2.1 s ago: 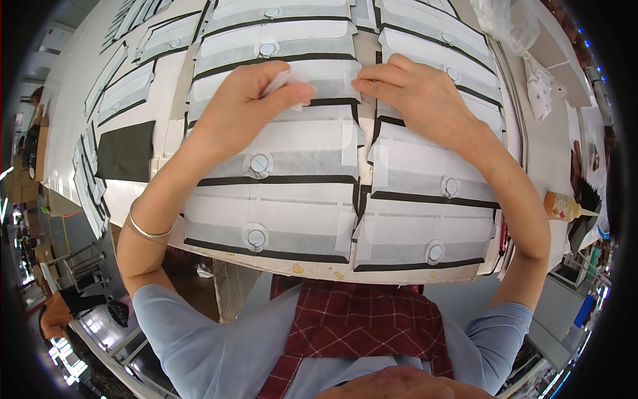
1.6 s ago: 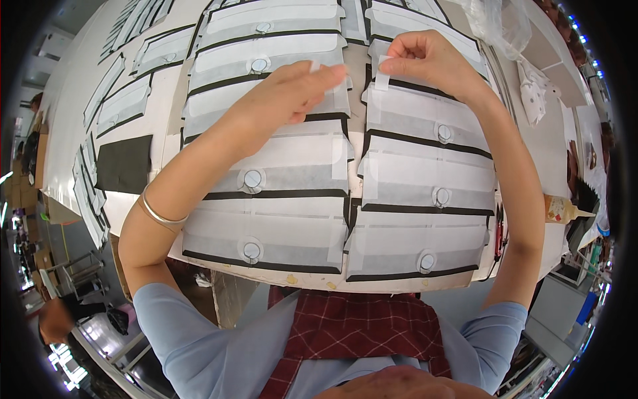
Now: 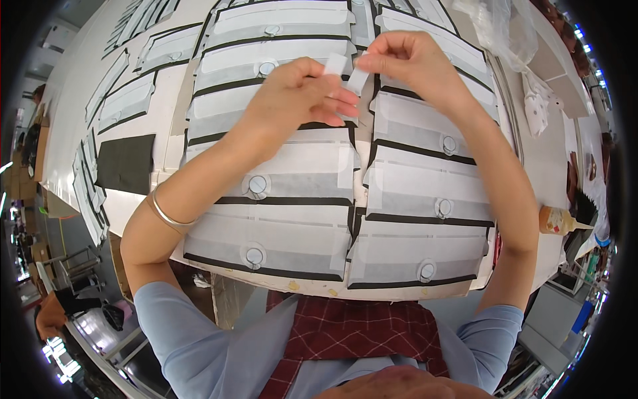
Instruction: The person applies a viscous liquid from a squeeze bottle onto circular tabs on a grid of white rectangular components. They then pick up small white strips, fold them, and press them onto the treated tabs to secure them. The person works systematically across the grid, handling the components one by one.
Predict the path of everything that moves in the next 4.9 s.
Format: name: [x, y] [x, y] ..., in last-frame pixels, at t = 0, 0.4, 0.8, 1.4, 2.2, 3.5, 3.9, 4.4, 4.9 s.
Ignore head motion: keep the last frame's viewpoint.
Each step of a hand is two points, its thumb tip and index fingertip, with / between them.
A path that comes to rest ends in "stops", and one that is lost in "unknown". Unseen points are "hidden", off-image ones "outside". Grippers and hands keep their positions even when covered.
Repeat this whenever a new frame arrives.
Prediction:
small bunch of white strips: [335, 66] [315, 70] hidden hidden [330, 57] hidden hidden hidden hidden
small white strip: [357, 79] [347, 63] [347, 66] [347, 65] stops
left hand: [336, 72]/[336, 84] [307, 80]/[301, 80] [327, 97]/[344, 79] [326, 93]/[342, 73] [329, 72]/[325, 66] [392, 70]/[387, 40] [388, 44]/[373, 27] [474, 106]/[483, 77] [509, 182]/[496, 172]
right hand: [360, 67]/[369, 71] [342, 54]/[356, 53] [341, 57]/[355, 55] [343, 54]/[357, 53] [346, 40]/[356, 44] [387, 31]/[399, 28] [491, 76]/[493, 73] [490, 164]/[495, 146] [507, 183]/[510, 176]

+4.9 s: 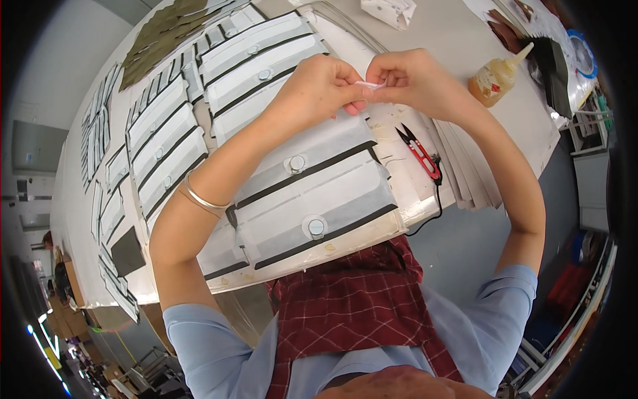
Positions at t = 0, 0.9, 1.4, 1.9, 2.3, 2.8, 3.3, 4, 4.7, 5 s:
small white strip: [369, 86] [201, 92] [205, 86] [205, 85] hidden hidden hidden hidden hidden hidden
small white strip: hidden hidden hidden hidden [144, 128] [150, 248] [175, 259] [177, 250] [181, 256] hidden
left hand: [371, 93]/[359, 97] [170, 128]/[172, 124] [187, 116]/[188, 120] [193, 115]/[195, 117] [145, 141]/[153, 144] [155, 262]/[157, 257] [156, 271]/[156, 253] [178, 267]/[160, 245] [171, 256]/[160, 235] [175, 260]/[155, 239]
right hand: [372, 95]/[374, 86] [196, 87]/[201, 81] [200, 81]/[203, 76] [199, 79]/[203, 74] [135, 134]/[144, 133] [147, 272]/[147, 253] [171, 270]/[178, 263] [174, 258]/[173, 247] [182, 245]/[171, 250] [188, 198]/[165, 204]

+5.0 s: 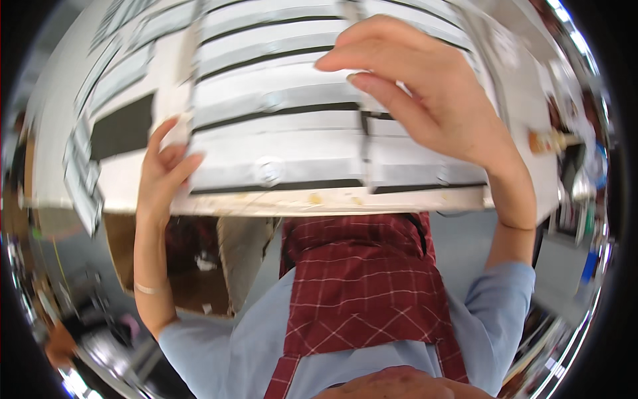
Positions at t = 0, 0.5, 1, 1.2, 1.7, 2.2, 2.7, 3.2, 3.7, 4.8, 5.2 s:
pile of white strips: hidden hidden hidden hidden hidden hidden hidden [473, 102] [489, 103] [484, 107] [484, 107]
small bunch of white strips: hidden hidden hidden hidden hidden hidden hidden hidden hidden [498, 87] [483, 75]
left hand: [197, 157]/[177, 120] [238, 96]/[232, 36] [465, 24]/[470, 13] outside outside outside outside [473, 90]/[476, 92] [496, 93]/[491, 87] [497, 84]/[495, 87] [503, 68]/[492, 73]
right hand: [365, 75]/[330, 60] [505, 176]/[504, 175] [483, 180]/[491, 178] [482, 183]/[491, 180] [476, 198]/[484, 184] [476, 193]/[485, 180] [478, 189]/[486, 180] [481, 179]/[489, 178] [508, 161]/[516, 150] [514, 117]/[510, 117] [496, 72]/[495, 67]

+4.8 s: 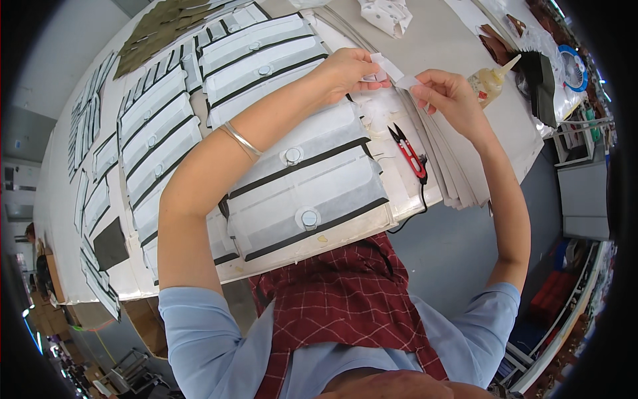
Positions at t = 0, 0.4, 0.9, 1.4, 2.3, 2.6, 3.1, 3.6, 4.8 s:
small bunch of white strips: [385, 68] [325, 84] [133, 194] [122, 223] [150, 249] [144, 243] [133, 233] [123, 222] hidden
small white strip: hidden hidden hidden [113, 213] [147, 223] [148, 222] [149, 221] [140, 228] [140, 228]
left hand: [380, 66]/[383, 69] [337, 62]/[340, 70] [131, 190]/[144, 185] [114, 213]/[124, 208] [150, 248]/[145, 239] [155, 246]/[149, 233] [154, 248]/[151, 231] [121, 225]/[130, 218] [146, 218]/[144, 192]
right hand: [414, 91]/[411, 93] [339, 68]/[340, 62] [142, 163]/[148, 157] [115, 207]/[121, 200] [143, 214]/[148, 209] [144, 212]/[150, 208] [148, 208]/[146, 203] [134, 209]/[128, 207] [140, 177]/[139, 171]

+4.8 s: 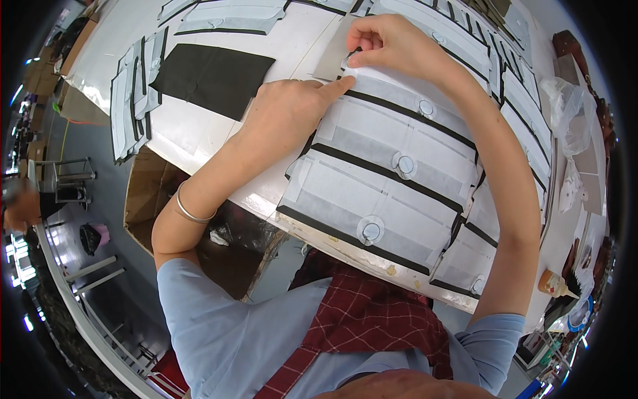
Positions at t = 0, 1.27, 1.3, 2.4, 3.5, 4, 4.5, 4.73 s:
small white strip: hidden [364, 23] [363, 28] [363, 39] [364, 34] [364, 34] hidden hidden
left hand: [312, 103]/[347, 81] [338, 9]/[344, 5] [332, 8]/[337, 3] [333, 49]/[363, 27] [331, 17]/[336, 3] [337, 26]/[357, 10] [357, 23]/[375, 12] outside
right hand: [354, 60]/[359, 53] [364, 12]/[369, 18] [362, 17]/[369, 22] [386, 32]/[374, 30] [377, 1]/[384, 7] [372, 6]/[383, 6] [399, 10]/[379, 8] outside

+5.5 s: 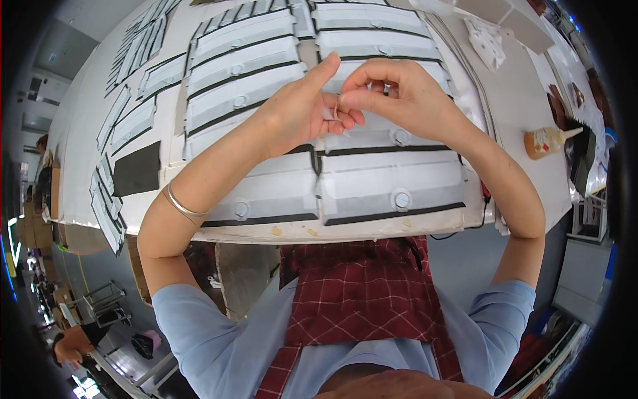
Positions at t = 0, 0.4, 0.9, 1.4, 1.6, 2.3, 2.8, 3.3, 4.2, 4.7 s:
small white strip: hidden [439, 111] [477, 193] [457, 179] [457, 179] [477, 189] [456, 183] stops
left hand: [335, 52]/[353, 80] [430, 65]/[431, 87] [423, 168]/[422, 167] [424, 217]/[427, 213] [424, 218]/[426, 212] [421, 219]/[419, 212] [422, 219]/[424, 214] [429, 218]/[439, 210] [436, 164]/[439, 131] [435, 173]/[451, 137]
right hand: [352, 104]/[354, 105] [434, 105]/[434, 105] [466, 194]/[468, 188] [447, 178]/[455, 176] [448, 177]/[456, 174] [468, 190]/[472, 186] [448, 181]/[456, 178] [467, 147]/[466, 144] [451, 122]/[458, 121] [447, 118]/[454, 117]

